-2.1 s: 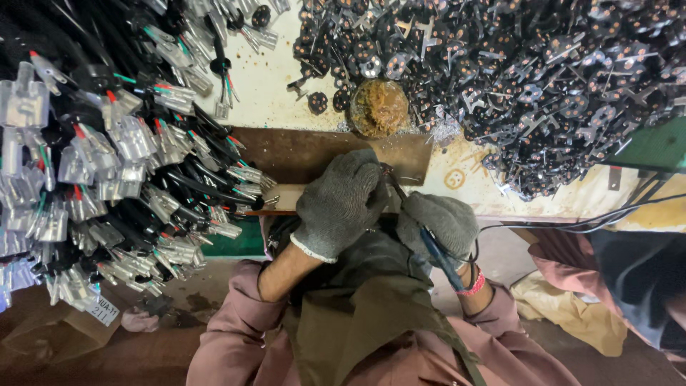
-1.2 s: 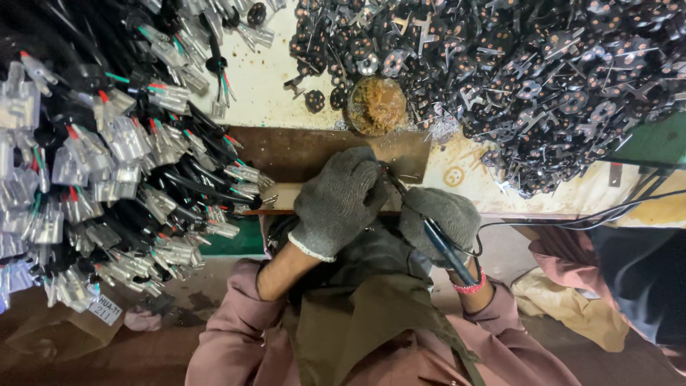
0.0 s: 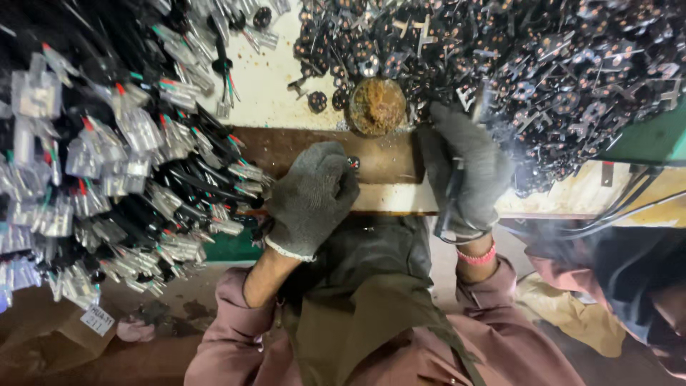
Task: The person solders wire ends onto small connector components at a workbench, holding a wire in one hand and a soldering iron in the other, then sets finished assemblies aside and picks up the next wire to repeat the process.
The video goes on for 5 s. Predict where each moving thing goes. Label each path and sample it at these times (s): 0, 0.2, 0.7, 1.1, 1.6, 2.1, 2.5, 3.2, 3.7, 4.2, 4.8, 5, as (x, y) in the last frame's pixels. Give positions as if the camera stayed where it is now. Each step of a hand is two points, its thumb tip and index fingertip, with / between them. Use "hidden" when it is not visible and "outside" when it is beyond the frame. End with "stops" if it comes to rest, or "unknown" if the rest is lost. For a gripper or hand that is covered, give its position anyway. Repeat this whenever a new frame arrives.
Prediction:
blue-handled soldering iron: (458, 172) (462, 171) (457, 196) (427, 192) (417, 215) (468, 242) (428, 207) (457, 192) (455, 193) (453, 192) (463, 245) (524, 224)
black cable with round connector attached: (352, 165) (352, 164) (352, 165) (352, 166) (352, 164) (380, 176) (366, 187) hidden hidden hidden hidden hidden
black cable with red and green leads: hidden hidden hidden hidden hidden hidden hidden hidden hidden hidden (355, 134) (432, 215)
left hand: (351, 172)/(345, 169) (349, 174)/(348, 164) (350, 169)/(346, 164) (347, 170)/(345, 170) (347, 171)/(343, 171) (379, 194)/(376, 177) (344, 212)/(337, 193) (297, 124)/(290, 113) (257, 132)/(241, 109) (268, 83)/(252, 72) (379, 204)/(377, 181) (380, 239)/(384, 223)
right hand: (432, 140)/(449, 134) (428, 132)/(445, 126) (426, 166)/(439, 153) (413, 181)/(413, 161) (398, 204)/(395, 187) (418, 204)/(431, 189) (405, 183)/(420, 172) (429, 172)/(447, 166) (431, 169)/(452, 168) (429, 173)/(449, 167) (410, 207)/(414, 193) (470, 192)/(481, 174)

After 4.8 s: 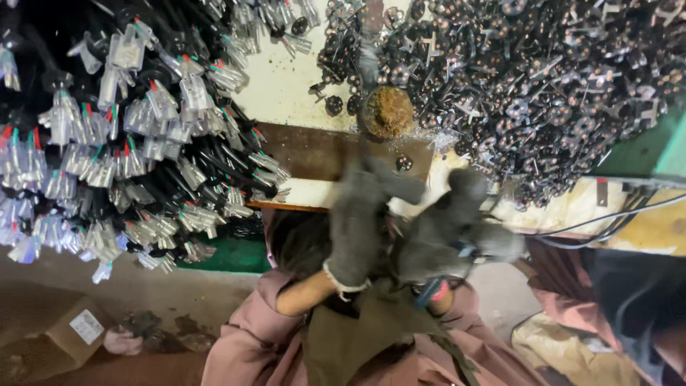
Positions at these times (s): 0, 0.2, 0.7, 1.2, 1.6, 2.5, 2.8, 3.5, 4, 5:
blue-handled soldering iron: (463, 255) (522, 234) (459, 233) (445, 225) (448, 238) (438, 230) (443, 232) (452, 226) (438, 204) (430, 235)
small round black connector with metal tab: (403, 163) (403, 163) (403, 163) (403, 163) (403, 163) (403, 163) (403, 163) (403, 163) (403, 163) (387, 175)
black cable with red and green leads: (367, 139) (434, 221) (366, 200) (375, 208) (379, 207) (375, 214) (381, 214) (390, 214) (361, 146) (378, 181)
left hand: (385, 205)/(384, 184) (384, 240)/(388, 227) (369, 212)/(369, 200) (373, 210)/(372, 200) (377, 211)/(377, 199) (372, 219)/(375, 211) (376, 220)/(382, 218) (386, 215)/(384, 207) (365, 142)/(359, 144) (376, 187)/(373, 181)
right hand: (413, 217)/(418, 203) (471, 203)/(481, 186) (455, 202)/(461, 185) (409, 216)/(410, 197) (402, 214)/(435, 203) (384, 241)/(407, 209) (396, 221)/(409, 202) (432, 215)/(431, 203) (401, 193)/(435, 183) (402, 226)/(415, 208)

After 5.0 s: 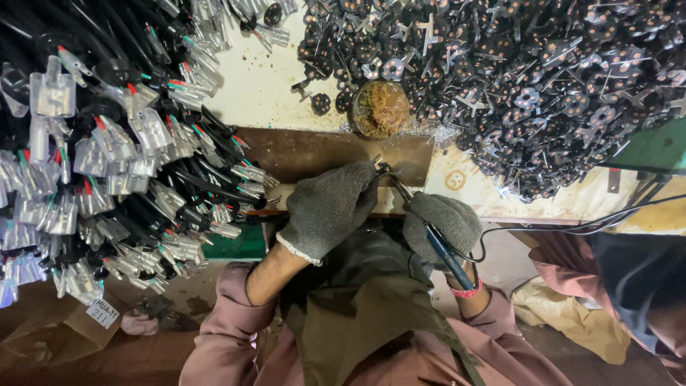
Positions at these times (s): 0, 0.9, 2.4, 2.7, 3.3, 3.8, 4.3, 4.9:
blue-handled soldering iron: (431, 232) (428, 230) (434, 223) (496, 246) (444, 208) (416, 241) (450, 212) (442, 214)
small round black connector with metal tab: (384, 169) (383, 168) (382, 167) (371, 174) (384, 175) (385, 162) (388, 183) (381, 175)
black cable with red and green leads: (374, 177) (374, 178) (375, 176) (361, 184) (377, 184) (377, 172) (379, 201) (380, 192)
left hand: (373, 184)/(369, 178) (381, 185)/(375, 175) (377, 186)/(375, 175) (368, 191)/(367, 179) (381, 190)/(375, 186) (385, 179)/(376, 173) (376, 213)/(378, 199) (376, 193)/(376, 189)
right hand: (402, 222)/(414, 203) (406, 224)/(417, 204) (410, 209)/(422, 193) (455, 206)/(477, 194) (408, 186)/(430, 174) (392, 213)/(402, 203) (404, 198)/(416, 188) (409, 196)/(425, 185)

